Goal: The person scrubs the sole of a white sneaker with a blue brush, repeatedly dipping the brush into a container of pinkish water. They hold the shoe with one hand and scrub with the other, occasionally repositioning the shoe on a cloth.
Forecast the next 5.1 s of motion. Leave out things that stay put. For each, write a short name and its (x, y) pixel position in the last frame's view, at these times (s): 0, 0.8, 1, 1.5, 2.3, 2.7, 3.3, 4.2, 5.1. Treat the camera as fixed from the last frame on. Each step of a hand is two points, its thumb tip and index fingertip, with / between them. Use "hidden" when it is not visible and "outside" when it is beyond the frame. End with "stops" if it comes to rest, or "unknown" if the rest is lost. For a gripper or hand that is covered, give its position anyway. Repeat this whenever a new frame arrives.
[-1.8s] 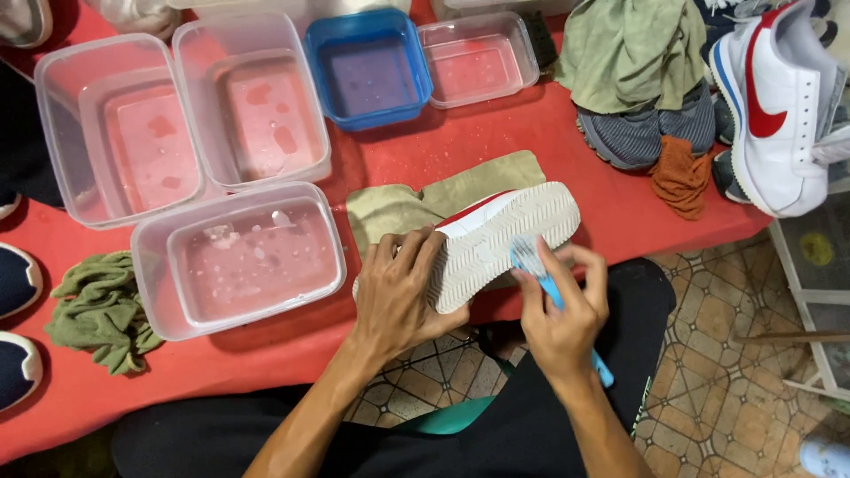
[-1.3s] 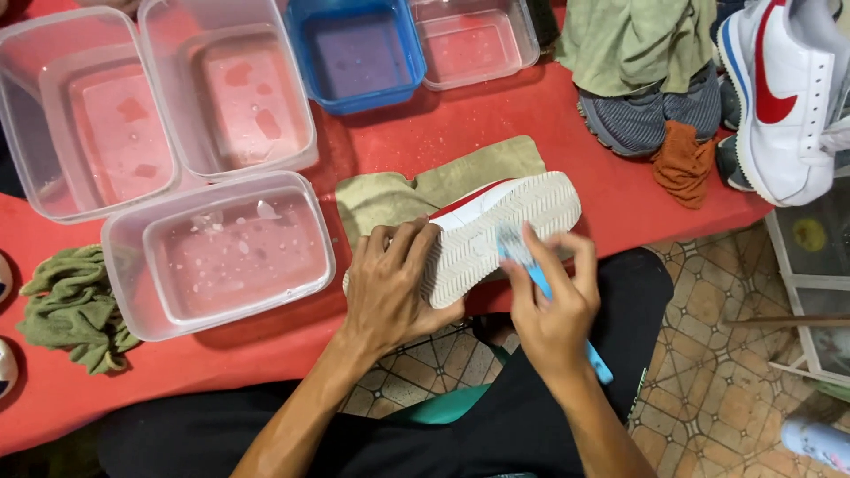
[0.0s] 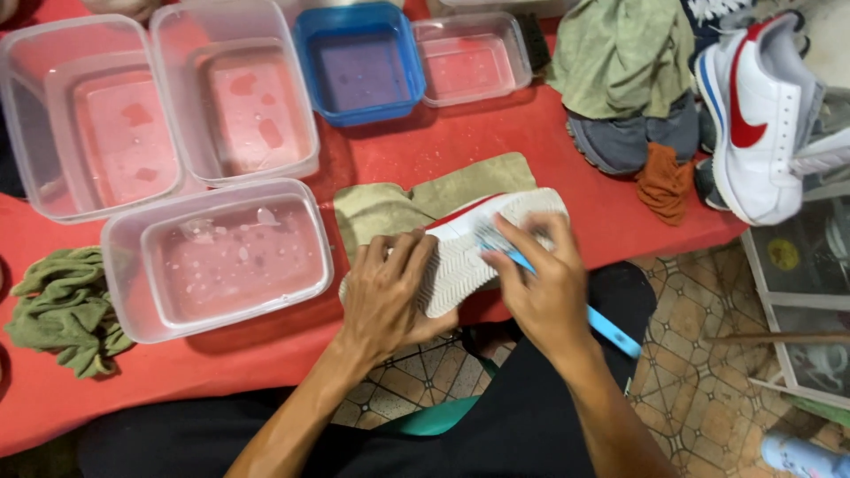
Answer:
blue scrub brush: (556, 291) (549, 297) (547, 327) (548, 314) (554, 286) (547, 285) (565, 315) (563, 297) (574, 286)
right hand: (488, 254)/(498, 220) (501, 257)/(519, 226) (500, 286)/(514, 256) (501, 271)/(517, 240) (504, 249)/(522, 219) (496, 248)/(513, 222) (509, 256)/(526, 224) (510, 238)/(532, 210) (508, 235)/(525, 203)

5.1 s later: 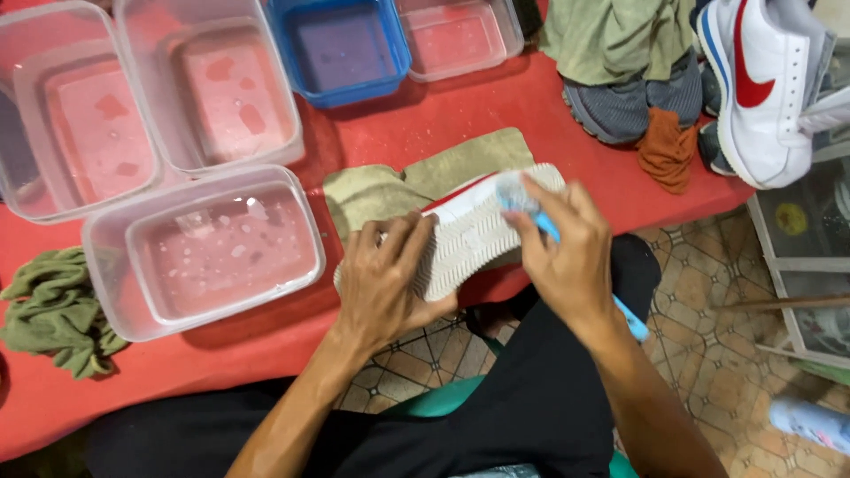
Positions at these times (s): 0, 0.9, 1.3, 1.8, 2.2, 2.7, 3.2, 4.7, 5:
blue scrub brush: (572, 259) (562, 250) (560, 289) (561, 282) (567, 276) (577, 223) (590, 206) (558, 276) (573, 279)
left hand: (459, 293)/(427, 222) (464, 296)/(430, 223) (460, 299)/(429, 226) (460, 295)/(429, 224) (489, 275)/(463, 212) (488, 262)/(460, 214) (492, 256)/(458, 211) (490, 260)/(460, 215) (490, 263)/(461, 211)
right hand: (502, 211)/(519, 176) (507, 209)/(525, 177) (503, 231)/(522, 198) (503, 234)/(523, 204) (502, 239)/(522, 208) (519, 190)/(527, 165) (512, 205)/(511, 174) (503, 230)/(524, 204) (514, 238)/(537, 221)

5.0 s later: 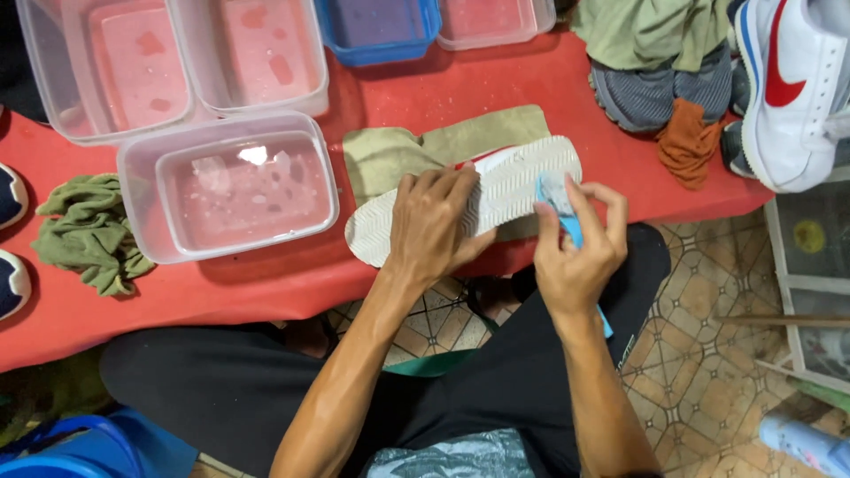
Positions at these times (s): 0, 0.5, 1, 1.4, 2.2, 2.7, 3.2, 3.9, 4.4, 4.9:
blue scrub brush: (575, 252) (563, 234) (570, 281) (551, 257) (564, 258) (597, 275) (591, 215) (585, 233) (576, 238) (342, 169)
left hand: (496, 232)/(474, 179) (495, 232)/(475, 178) (495, 232)/(479, 177) (493, 229)/(470, 179) (495, 234)/(473, 181) (495, 235)/(475, 183) (492, 237)/(475, 185) (492, 240)/(476, 187) (505, 239)/(476, 189) (487, 182)/(477, 185)
right hand: (522, 209)/(547, 194) (506, 193)/(528, 167) (507, 228)/(526, 202) (485, 207)/(505, 179) (506, 203)/(528, 176) (539, 214)/(566, 187) (544, 170)/(571, 144) (528, 188)/(551, 161) (492, 190)/(508, 160) (278, 195)/(258, 183)

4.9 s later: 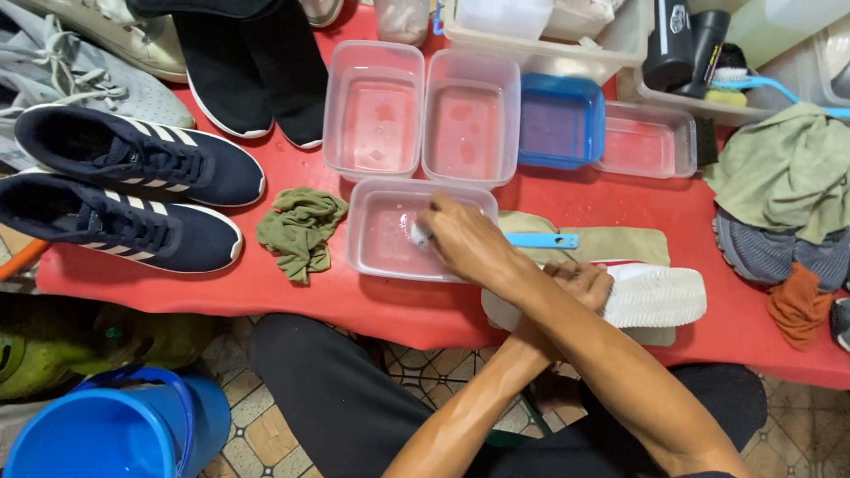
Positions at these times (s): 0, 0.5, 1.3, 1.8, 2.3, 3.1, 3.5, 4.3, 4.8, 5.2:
blue scrub brush: (494, 239) (568, 225) (684, 169) (664, 173) (762, 260) (722, 347) (730, 354) (741, 361) (729, 335) (733, 356)
left hand: (606, 286)/(595, 286) (601, 311)/(592, 308) (621, 332)/(605, 283) (616, 332)/(605, 270) (618, 334)/(605, 280) (616, 338)/(609, 286) stops
right hand: (437, 243)/(425, 229) (493, 232)/(490, 216) (642, 140)/(655, 123) (615, 140)/(629, 130) (693, 216)/(705, 195) (675, 297)/(701, 286) (693, 301)/(718, 292) (718, 316)/(727, 306) (715, 305)/(720, 294) (714, 317)/(727, 307)

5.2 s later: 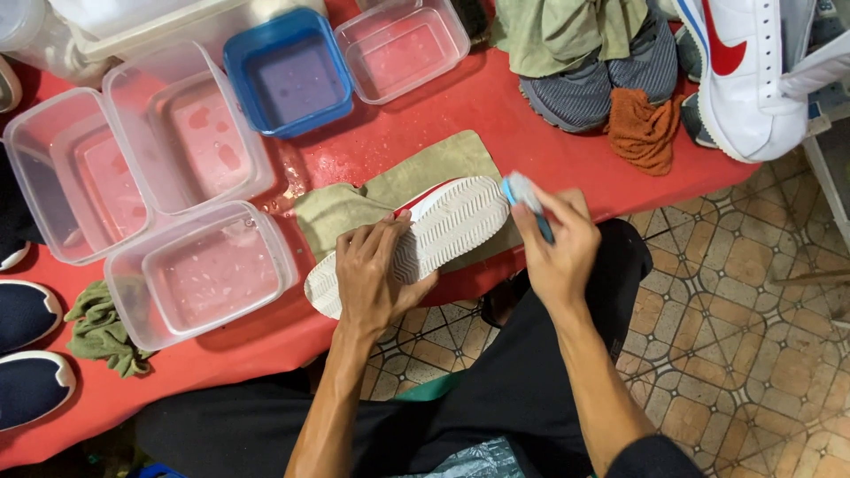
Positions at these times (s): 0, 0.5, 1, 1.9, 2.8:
blue scrub brush: (549, 236) (551, 241) (529, 241) (508, 277) (516, 269)
right hand: (514, 206)/(529, 187) (503, 198)/(517, 172) (479, 208)/(492, 181) (447, 231)/(460, 207) (465, 220)/(477, 195)

